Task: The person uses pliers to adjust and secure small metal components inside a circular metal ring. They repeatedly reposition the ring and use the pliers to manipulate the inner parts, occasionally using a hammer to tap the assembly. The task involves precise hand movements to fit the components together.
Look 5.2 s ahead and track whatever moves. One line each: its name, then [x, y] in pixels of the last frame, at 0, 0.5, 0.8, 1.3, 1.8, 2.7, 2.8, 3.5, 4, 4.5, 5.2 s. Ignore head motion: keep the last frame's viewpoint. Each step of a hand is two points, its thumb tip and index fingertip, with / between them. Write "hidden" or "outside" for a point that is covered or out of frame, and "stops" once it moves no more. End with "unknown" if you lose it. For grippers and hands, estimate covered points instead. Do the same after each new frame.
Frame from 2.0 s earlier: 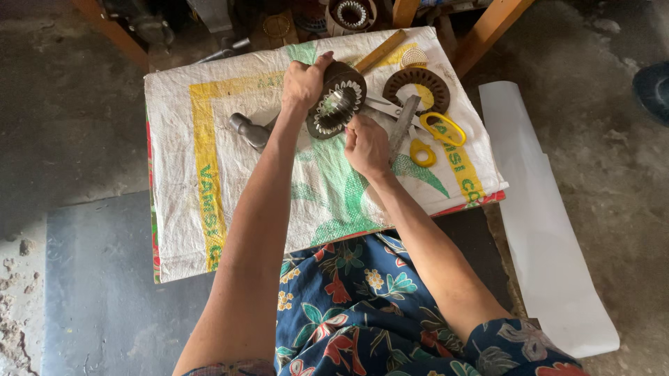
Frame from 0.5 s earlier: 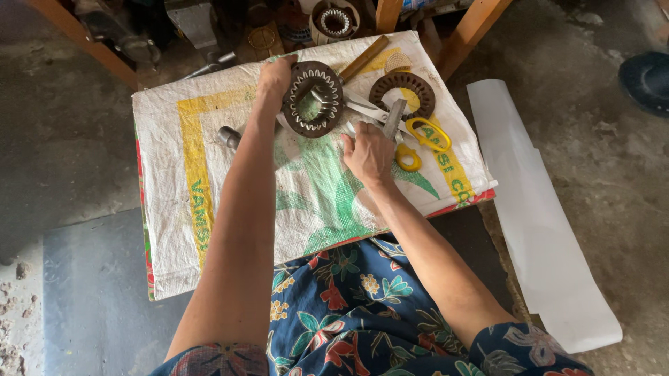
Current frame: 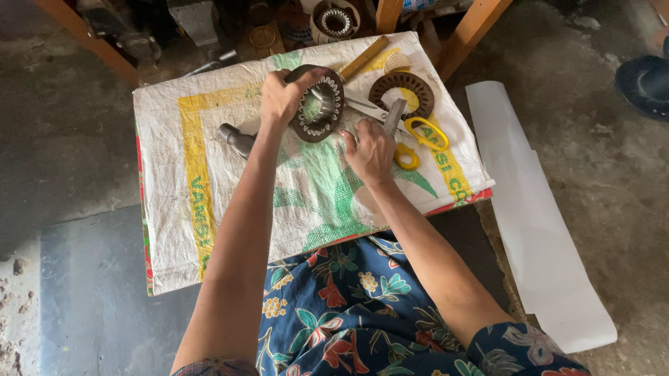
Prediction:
metal stator ring with white slot liners: [317, 103] [317, 123] [315, 126] stops
flat metal blade strip: [391, 124] [382, 126] [383, 125] [385, 126] [381, 125] [370, 130] [370, 128] [372, 110] [377, 110] [370, 112] [370, 104]
left hand: [318, 73]/[298, 90] [294, 98]/[300, 103] [286, 108]/[297, 105] [283, 111]/[293, 103] [286, 118]/[294, 113] [289, 115]/[293, 118] [289, 115]/[293, 117] [289, 115]/[294, 113] [291, 114]/[294, 109] [292, 114]/[295, 112] [291, 117]/[293, 115]
right hand: [350, 125]/[357, 125] [363, 150]/[382, 137] [364, 151]/[384, 133] [379, 137]/[382, 139] [356, 131]/[359, 125] [352, 134]/[352, 129] [354, 133]/[353, 128] [355, 117]/[355, 118] [362, 116]/[361, 116] [355, 118]/[355, 117] [356, 112]/[355, 113]

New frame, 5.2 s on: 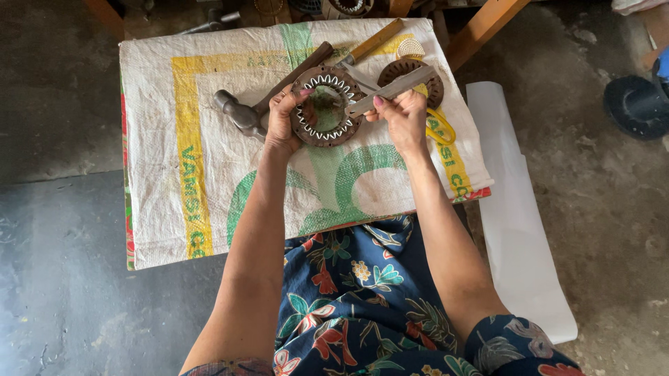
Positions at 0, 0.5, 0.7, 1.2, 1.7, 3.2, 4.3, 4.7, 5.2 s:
flat metal blade strip: [391, 91] [390, 87] [390, 87] [389, 91] [413, 92] [399, 105] [381, 94] [414, 87] [393, 100]
left hand: [304, 93]/[307, 91] [305, 95]/[309, 92] [305, 95]/[309, 92] [307, 99]/[311, 93] [303, 94]/[307, 100] [284, 82]/[304, 82] [289, 83]/[303, 78] [287, 79]/[301, 73] [290, 78]/[298, 66]
right hand: [375, 97]/[374, 98] [376, 93]/[376, 93] [375, 91]/[374, 93] [373, 99]/[374, 98] [394, 96]/[395, 97] [380, 113]/[379, 111] [365, 108]/[364, 112] [390, 96]/[387, 101] [371, 108]/[372, 104]

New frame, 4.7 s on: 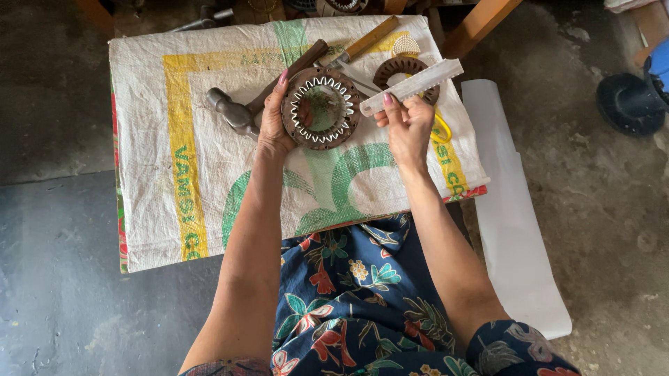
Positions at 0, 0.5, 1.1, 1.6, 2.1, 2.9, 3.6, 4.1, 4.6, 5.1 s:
flat metal blade strip: [411, 87] [386, 100] [372, 111] [367, 126] [357, 121] [374, 111] [368, 138] [355, 134] [346, 132] [428, 100]
right hand: [387, 95]/[384, 101] [368, 108]/[369, 103] [365, 113]/[368, 108] [355, 119]/[356, 116] [348, 117]/[352, 118] [368, 113]/[370, 110] [365, 125]/[361, 121] [357, 126]/[355, 121] [349, 123]/[352, 125] [414, 95]/[416, 97]

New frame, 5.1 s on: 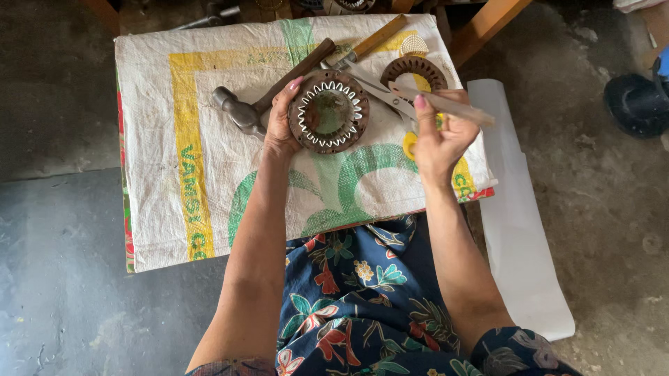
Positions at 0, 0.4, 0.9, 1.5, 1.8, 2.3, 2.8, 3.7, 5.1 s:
flat metal blade strip: hidden [425, 106] [388, 154] stops
small folded white paper insert: hidden hidden hidden hidden hidden [377, 91] [372, 108] [371, 116] [360, 115]
right hand: [419, 94]/[420, 96] [396, 127]/[399, 123] [383, 127]/[397, 101] [380, 127]/[378, 116] [378, 124]/[376, 117] [380, 100]/[381, 102] [375, 116]/[381, 117] [365, 122]/[369, 113] [361, 113]/[362, 115]

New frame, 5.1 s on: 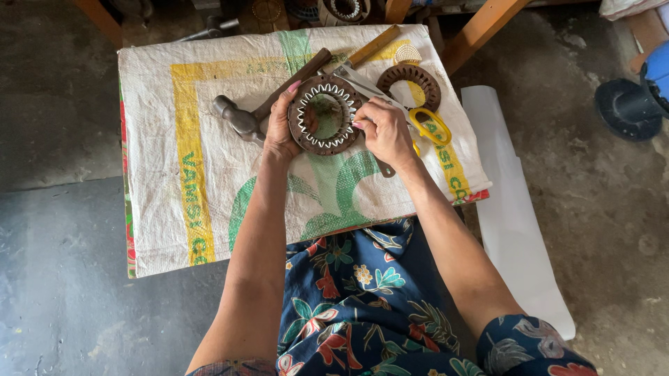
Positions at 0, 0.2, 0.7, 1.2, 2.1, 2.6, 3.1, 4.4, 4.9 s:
small folded white paper insert: [356, 122] [355, 121] hidden hidden [352, 127] [354, 128] [361, 123] [359, 121] [355, 108]

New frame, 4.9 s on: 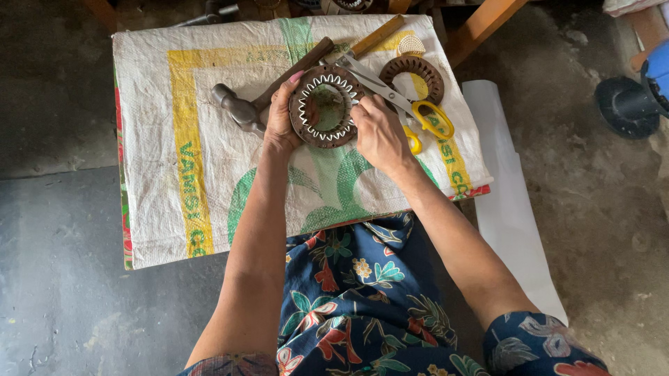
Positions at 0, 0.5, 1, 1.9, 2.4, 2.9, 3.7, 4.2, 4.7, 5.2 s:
small folded white paper insert: [355, 102] [361, 117] [355, 103] [360, 117] [357, 120] [356, 119] [361, 117] [355, 116] [358, 121] [360, 120]
left hand: [294, 78]/[305, 73] [295, 77]/[308, 70] [294, 79]/[307, 71] [297, 78]/[308, 70] [296, 80]/[309, 71] [296, 78]/[308, 71] [298, 79]/[309, 72] [296, 80]/[309, 72] [296, 81]/[309, 74] [295, 82]/[299, 86]
right hand: [363, 118]/[360, 121] [359, 121]/[362, 108] [366, 115]/[360, 121] [358, 121]/[361, 107] [361, 118]/[361, 120] [362, 113]/[364, 118] [359, 119]/[362, 108] [367, 113]/[364, 117] stops

